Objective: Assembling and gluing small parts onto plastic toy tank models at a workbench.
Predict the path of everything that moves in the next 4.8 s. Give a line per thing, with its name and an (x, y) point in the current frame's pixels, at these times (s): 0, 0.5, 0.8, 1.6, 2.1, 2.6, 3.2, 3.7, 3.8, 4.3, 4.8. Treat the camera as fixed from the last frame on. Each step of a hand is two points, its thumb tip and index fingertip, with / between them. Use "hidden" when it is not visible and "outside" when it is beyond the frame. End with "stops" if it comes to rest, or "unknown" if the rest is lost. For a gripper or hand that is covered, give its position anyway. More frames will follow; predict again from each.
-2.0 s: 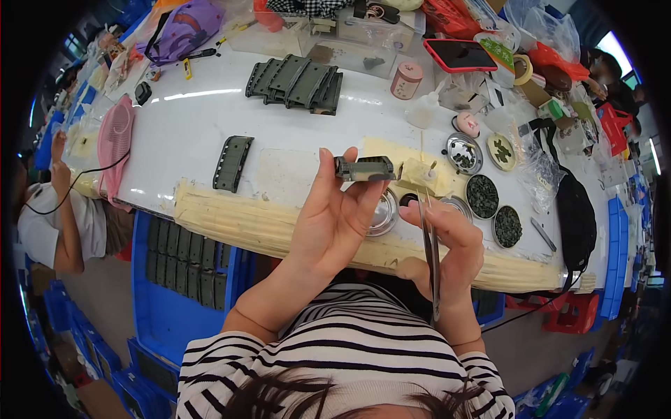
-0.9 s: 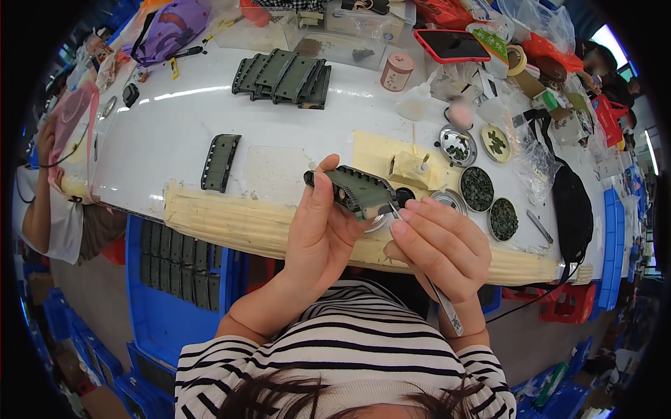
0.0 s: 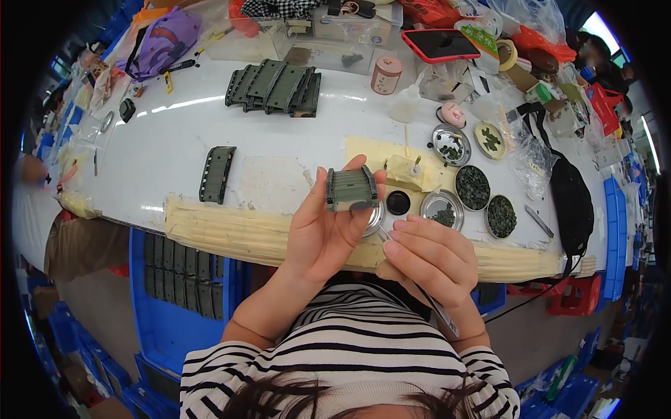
green toy tank chassis: (351, 189) (348, 198) (316, 207) (298, 191) (297, 186) (308, 195) (295, 204) (301, 206) (302, 206) (352, 223) (349, 220)
metal tweezers: (421, 286) (451, 288) (536, 214) (530, 240) (523, 261) (426, 234) (402, 209) (403, 208) (405, 208) (410, 198) (400, 267)
left hand: (315, 170)/(362, 158) (312, 175)/(362, 159) (281, 186)/(331, 160) (258, 182)/(296, 143) (265, 186)/(295, 146) (289, 193)/(304, 161) (290, 196)/(271, 159) (288, 193)/(304, 192) (290, 192)/(307, 195) (343, 199)/(358, 221) (339, 198)/(353, 218)
right hand: (377, 263)/(388, 244) (409, 269)/(420, 244) (523, 165)/(498, 155) (520, 47)/(518, 49) (567, 291)/(492, 236) (396, 228)/(397, 216) (374, 211)/(377, 199) (376, 207)/(377, 197) (379, 206)/(379, 198) (407, 186)/(379, 202) (362, 262)/(359, 233)

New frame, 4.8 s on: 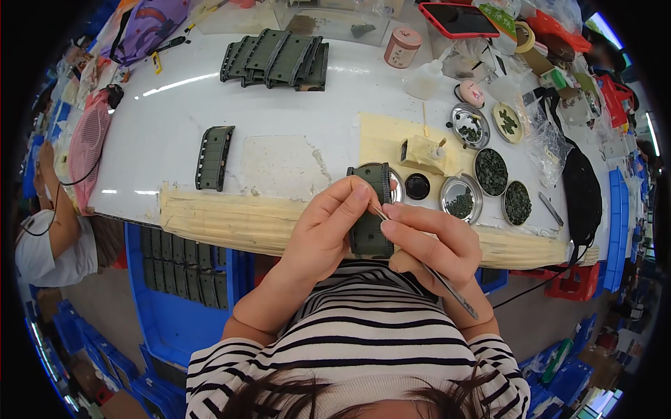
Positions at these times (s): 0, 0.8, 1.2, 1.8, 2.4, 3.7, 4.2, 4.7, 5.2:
green toy tank chassis: (370, 209) (371, 211) (372, 210) (335, 189) (339, 182) (350, 187) stops
metal tweezers: (428, 264) (436, 263) (436, 261) (468, 209) (467, 211) (454, 236) (450, 239) (447, 264) (446, 266)
left hand: (359, 184)/(374, 206) (363, 191)/(375, 214) (362, 192)/(375, 213) (345, 192)/(330, 142) (322, 176)/(320, 144) (329, 179)/(343, 153) (332, 180)/(343, 152) (333, 179)/(342, 146) (334, 180)/(341, 144)
right hand: (386, 256)/(385, 226) (394, 255)/(392, 227) (396, 250)/(392, 228) (447, 195)/(441, 190) (446, 196)/(440, 192) (428, 230)/(407, 223) (417, 233)/(404, 223) (402, 253)/(402, 235) (403, 255)/(404, 237)

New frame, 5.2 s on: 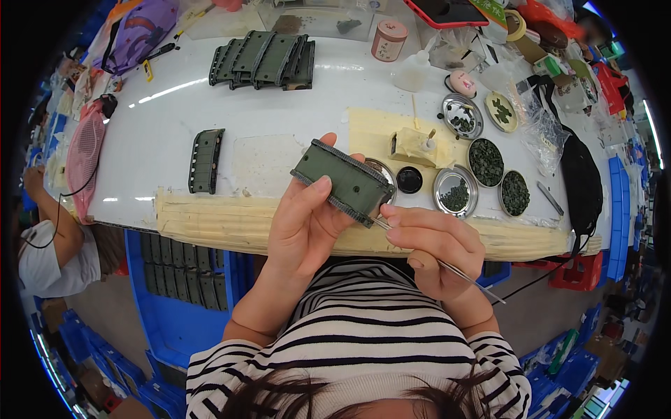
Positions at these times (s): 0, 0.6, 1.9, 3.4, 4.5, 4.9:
green toy tank chassis: (343, 182) (346, 177) (363, 172) (364, 183) (369, 178) (413, 268)
metal tweezers: (439, 261) (475, 254) (447, 273) (443, 273) (479, 254) (473, 253)
left hand: (322, 177)/(329, 141) (309, 163)/(336, 135) (318, 156)/(345, 128) (328, 170)/(348, 129) (315, 159)/(375, 152) (345, 240)/(391, 188)
right hand: (394, 250)/(393, 232) (477, 246)/(444, 230) (404, 272)/(415, 238) (400, 273)/(403, 245) (446, 251)/(452, 217) (417, 291)/(460, 255)

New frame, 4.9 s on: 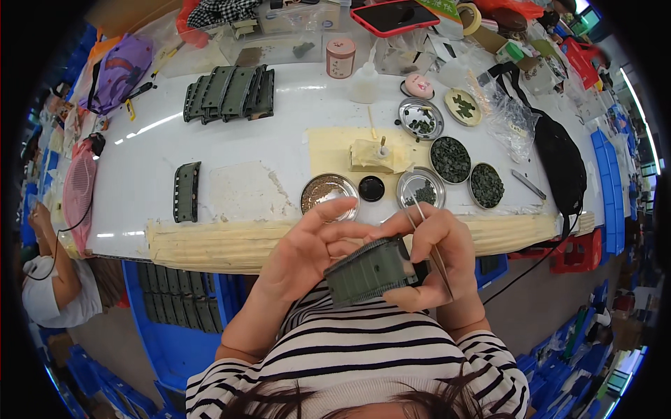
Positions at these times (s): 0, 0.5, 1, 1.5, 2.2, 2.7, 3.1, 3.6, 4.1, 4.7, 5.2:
green toy tank chassis: (372, 271) (348, 247) (338, 239) (331, 238) (341, 225) (338, 222) (337, 223) (338, 221) (339, 225) stops
metal tweezers: (432, 249) (493, 201) (455, 173) (458, 168) (443, 230) (417, 259) (401, 270) (419, 248) (398, 255) (395, 263) (408, 262)
left hand: (300, 251)/(349, 198) (342, 248)/(359, 215) (333, 238)/(346, 204) (325, 236)/(338, 202) (342, 222)/(357, 208) (339, 218)/(350, 223) (347, 222)/(349, 234) (346, 226)/(328, 172) (349, 234)/(338, 193) (349, 232)/(339, 192) (347, 237)/(338, 197)
right hand: (381, 293)/(417, 253) (479, 158)/(472, 147) (447, 160)/(448, 155) (461, 163)/(464, 153) (388, 217)/(382, 206) (365, 232)/(357, 218) (363, 231)/(365, 217) (382, 204)/(386, 191) (375, 209)/(375, 193) (381, 210)/(373, 197) (374, 221)/(371, 203)

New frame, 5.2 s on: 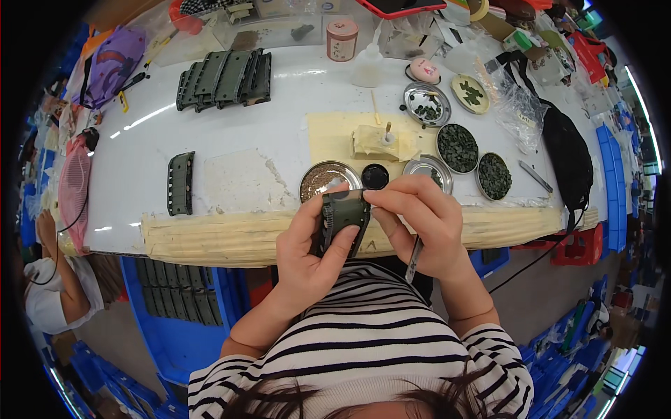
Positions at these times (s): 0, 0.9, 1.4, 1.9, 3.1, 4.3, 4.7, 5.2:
green toy tank chassis: (342, 221) (341, 224) (345, 223) (349, 224) (346, 227) (344, 218) (336, 213) (330, 210)
metal tweezers: (414, 257) (498, 177) (515, 184) (443, 214) (406, 267) (490, 227) (453, 166) (418, 243)
left hand: (349, 229)/(339, 187) (349, 224)/(344, 193) (354, 224)/(350, 193) (359, 233)/(351, 194) (349, 236)/(348, 182) (350, 226)/(347, 182) (345, 221)/(345, 178) (297, 209)/(330, 165)
right hand: (378, 213)/(376, 194) (493, 175)/(498, 170) (501, 165)/(502, 156) (386, 206)/(386, 190) (366, 218)/(359, 203) (441, 175)/(443, 159) (420, 139)/(419, 123) (365, 204)/(360, 182)

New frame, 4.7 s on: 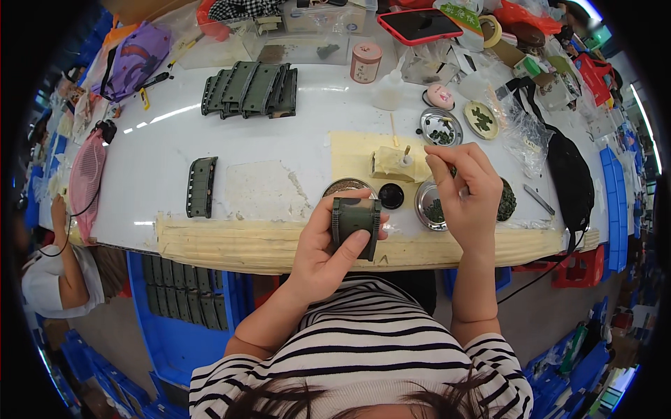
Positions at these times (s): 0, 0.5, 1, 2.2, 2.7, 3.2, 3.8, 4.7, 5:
green toy tank chassis: (355, 226) (351, 223) (349, 228) (355, 244) (357, 245) (354, 244) (341, 218) (348, 230) (346, 229)
metal tweezers: (463, 189) (430, 257) (400, 282) (456, 209) (449, 213) (460, 204) (469, 194) (446, 218) (449, 213)
needle-tipped glue applicator stick: (407, 151) (407, 151) (407, 151) (411, 181) (403, 184) (419, 177) (432, 155) (408, 191) (410, 189)
left hand: (364, 235)/(365, 195) (323, 220)/(353, 182) (320, 219)/(360, 192) (334, 198)/(380, 196) (338, 201)/(379, 197) (332, 198)/(380, 196) (349, 229)/(349, 197) (364, 237)/(365, 201) (364, 237)/(366, 198)
right hand: (435, 163)/(435, 148) (383, 220)/(382, 199) (382, 229)/(376, 209) (413, 179)/(406, 168) (404, 186)/(397, 177) (420, 174)/(412, 166) (437, 160)/(440, 149) (407, 191)/(401, 183) (413, 186)/(405, 180)

